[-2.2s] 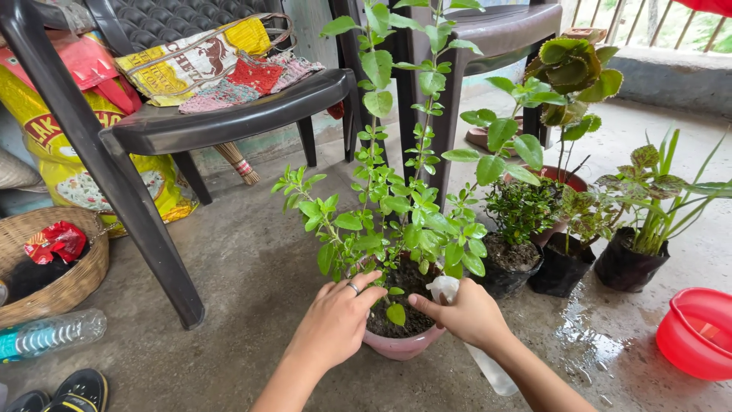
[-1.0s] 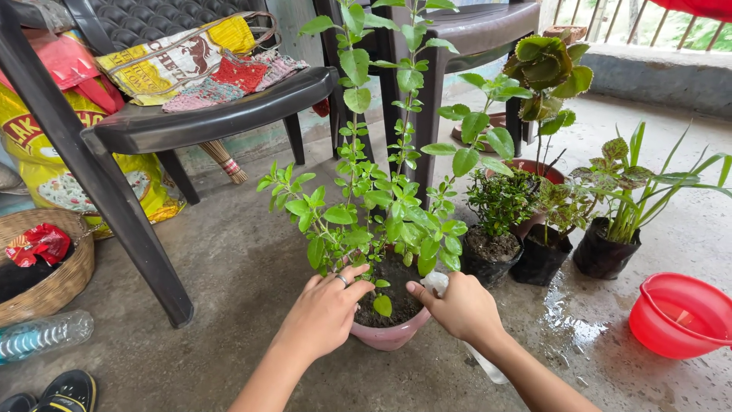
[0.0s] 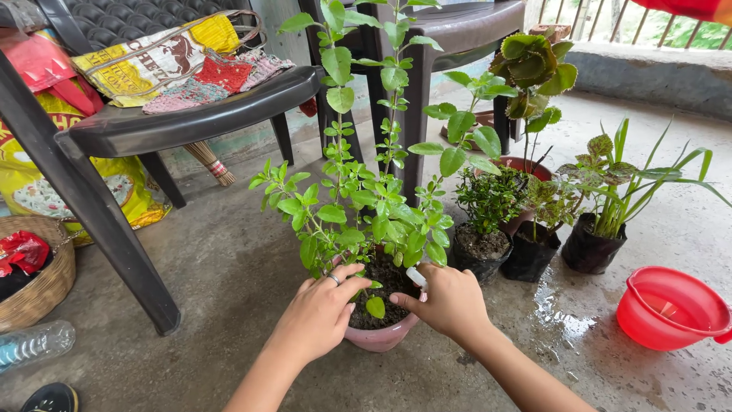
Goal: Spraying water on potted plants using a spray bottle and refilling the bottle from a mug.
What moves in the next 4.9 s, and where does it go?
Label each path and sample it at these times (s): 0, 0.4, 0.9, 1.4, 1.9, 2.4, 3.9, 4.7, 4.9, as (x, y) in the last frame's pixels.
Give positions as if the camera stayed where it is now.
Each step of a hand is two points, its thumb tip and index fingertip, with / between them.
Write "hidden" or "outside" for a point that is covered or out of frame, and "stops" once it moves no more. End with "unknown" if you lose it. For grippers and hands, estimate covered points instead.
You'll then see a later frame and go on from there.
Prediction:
clear plastic spray bottle: (451, 316) (465, 347) (437, 334) (422, 340) (441, 342) (457, 339) (420, 317) (408, 303) (411, 319)
white trigger spray head with tube: (417, 277) (415, 293) (395, 302) (384, 314) (398, 295) (411, 280) (419, 250) (394, 250) (395, 255)
left hand: (348, 307)/(365, 282) (341, 305)/(361, 264) (324, 302)/(360, 265) (321, 302)/(357, 269) (320, 304)/(354, 272) (327, 302)/(352, 276) (327, 306)/(353, 277) stops
right hand: (391, 302)/(421, 285) (389, 313)/(420, 317) (370, 322)/(403, 318) (356, 333)/(388, 329) (372, 324)/(397, 318) (393, 300)/(404, 293) (402, 264)/(405, 256) (389, 278)/(394, 235) (393, 280)/(389, 247)

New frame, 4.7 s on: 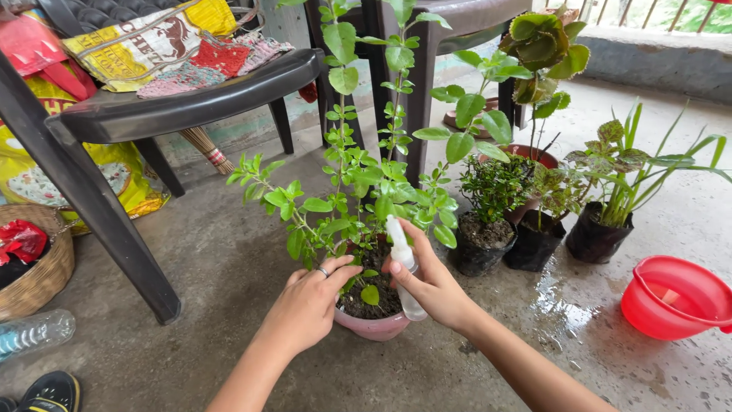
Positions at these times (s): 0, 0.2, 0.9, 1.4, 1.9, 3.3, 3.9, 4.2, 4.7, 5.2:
clear plastic spray bottle: (411, 291) (413, 307) (446, 336) (443, 326) (445, 331) (434, 326) (439, 335) (431, 345) (437, 343) (455, 337)
white trigger spray head with tube: (397, 237) (397, 242) (402, 265) (403, 252) (407, 253) (386, 256) (379, 270) (369, 284) (386, 272) (409, 268)
right hand: (391, 265)/(397, 222) (396, 268)/(392, 234) (404, 267)/(404, 297) (402, 266)/(392, 270) (407, 261)/(399, 281) (383, 264)/(377, 277) (376, 279)/(375, 290) (365, 295)/(379, 305) (380, 272)/(387, 300) (416, 250)/(417, 299)

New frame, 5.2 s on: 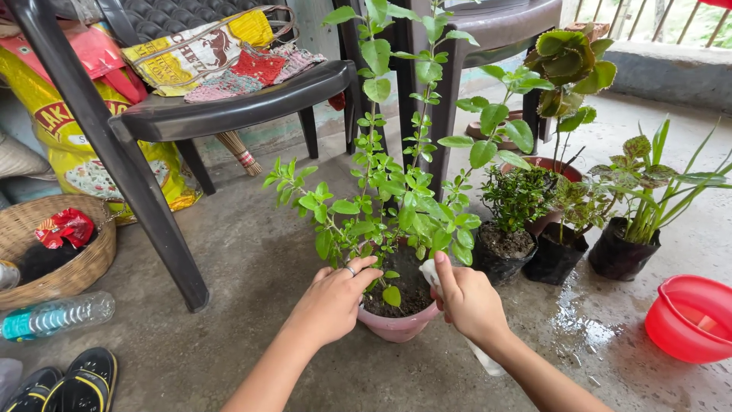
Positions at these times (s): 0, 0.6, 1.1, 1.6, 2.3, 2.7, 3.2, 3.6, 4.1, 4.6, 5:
clear plastic spray bottle: (476, 341) (486, 334) (477, 326) (460, 321) (454, 336) (440, 351) (435, 343) (436, 355) (457, 346) (464, 339) (470, 335)
white trigger spray head with tube: (432, 271) (441, 267) (425, 264) (419, 254) (406, 274) (388, 292) (391, 298) (383, 295) (410, 277) (423, 267) (436, 270)
right hand: (440, 254)/(438, 303) (449, 247)/(447, 294) (427, 251)/(426, 279) (425, 240)/(420, 274) (414, 257)/(404, 293) (397, 274)/(396, 316) (397, 285)/(401, 317) (391, 282)/(387, 315) (424, 257)/(405, 295) (438, 245)/(419, 285) (451, 250)/(438, 293)

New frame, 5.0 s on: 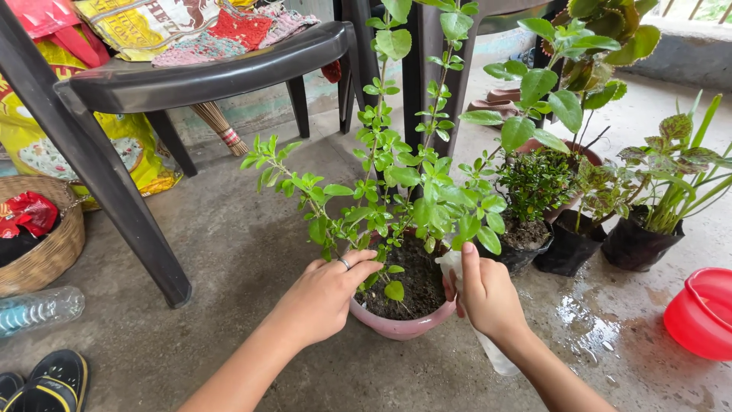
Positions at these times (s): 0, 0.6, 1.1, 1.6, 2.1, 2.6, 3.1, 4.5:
clear plastic spray bottle: (489, 340) (501, 351) (502, 349) (517, 357) (600, 331) (697, 299) (676, 337) (598, 323)
white trigger spray head with tube: (451, 265) (455, 274) (455, 278) (479, 276) (546, 241) (693, 231) (717, 259) outside
left hand: (344, 290)/(376, 263) (345, 292)/(376, 266) (346, 292)/(377, 265) (363, 292)/(393, 262) (546, 324)/(516, 301) (720, 264)/(665, 255) (723, 303)/(671, 302) (653, 326)/(604, 316)
right hand: (470, 244)/(452, 291) (465, 252)/(464, 308) (462, 262)/(465, 307) (493, 253)/(473, 303) (536, 204)/(519, 262) (688, 186)/(635, 217) (693, 248)/(673, 258) (721, 350)/(697, 326)

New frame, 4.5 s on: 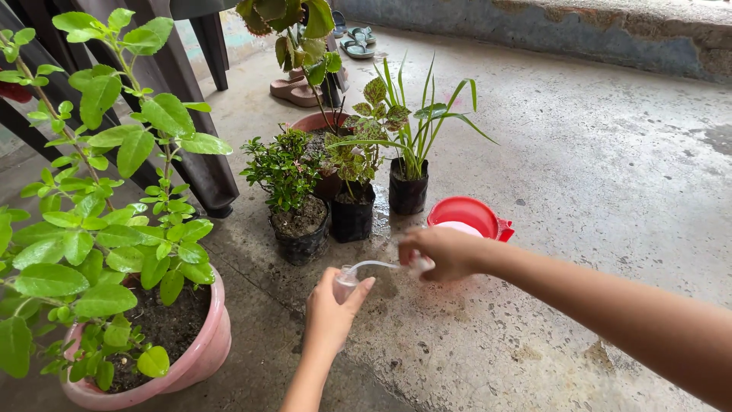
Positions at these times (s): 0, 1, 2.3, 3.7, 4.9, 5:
clear plastic spray bottle: (341, 293) (347, 282) (341, 271) stops
white trigger spray head with tube: (419, 264) (425, 306) stops
red plastic mug: (463, 232) (463, 232) (395, 214) stops
left hand: (373, 280)/(351, 282) (368, 253)/(352, 259) (373, 261)/(354, 247) (369, 258)/(349, 242) stops
right hand: (421, 279)/(407, 265) (484, 214)/(501, 197) (419, 188)/(426, 191) (415, 188)/(421, 185) stops

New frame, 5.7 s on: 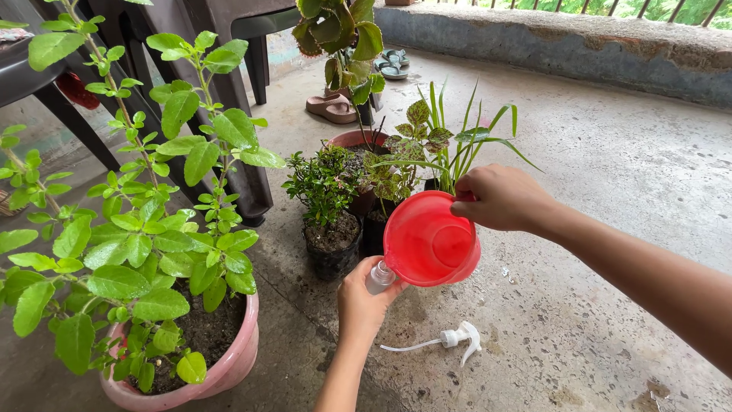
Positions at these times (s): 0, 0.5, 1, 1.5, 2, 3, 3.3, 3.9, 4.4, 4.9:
red plastic mug: (431, 239) (431, 240) (430, 240) (430, 241) (431, 240) (431, 240) (431, 241) (430, 242) (445, 264) (447, 256)
left hand: (407, 281)/(388, 261) (408, 281)/(388, 262) (408, 281)/(388, 263) (407, 283)/(390, 265) (408, 282)/(389, 264) (407, 282)/(389, 265) (407, 282)/(390, 265) (407, 282)/(388, 263) (398, 277)/(378, 263) (391, 278)/(372, 267)
right hand: (456, 209)/(473, 209) (455, 209)/(471, 211) (456, 209)/(467, 209) (456, 211)/(464, 208) (456, 211)/(464, 207) (454, 211)/(464, 207) (454, 211)/(463, 207) (456, 213)/(464, 210) (478, 255)/(475, 262) (476, 246)/(490, 230)

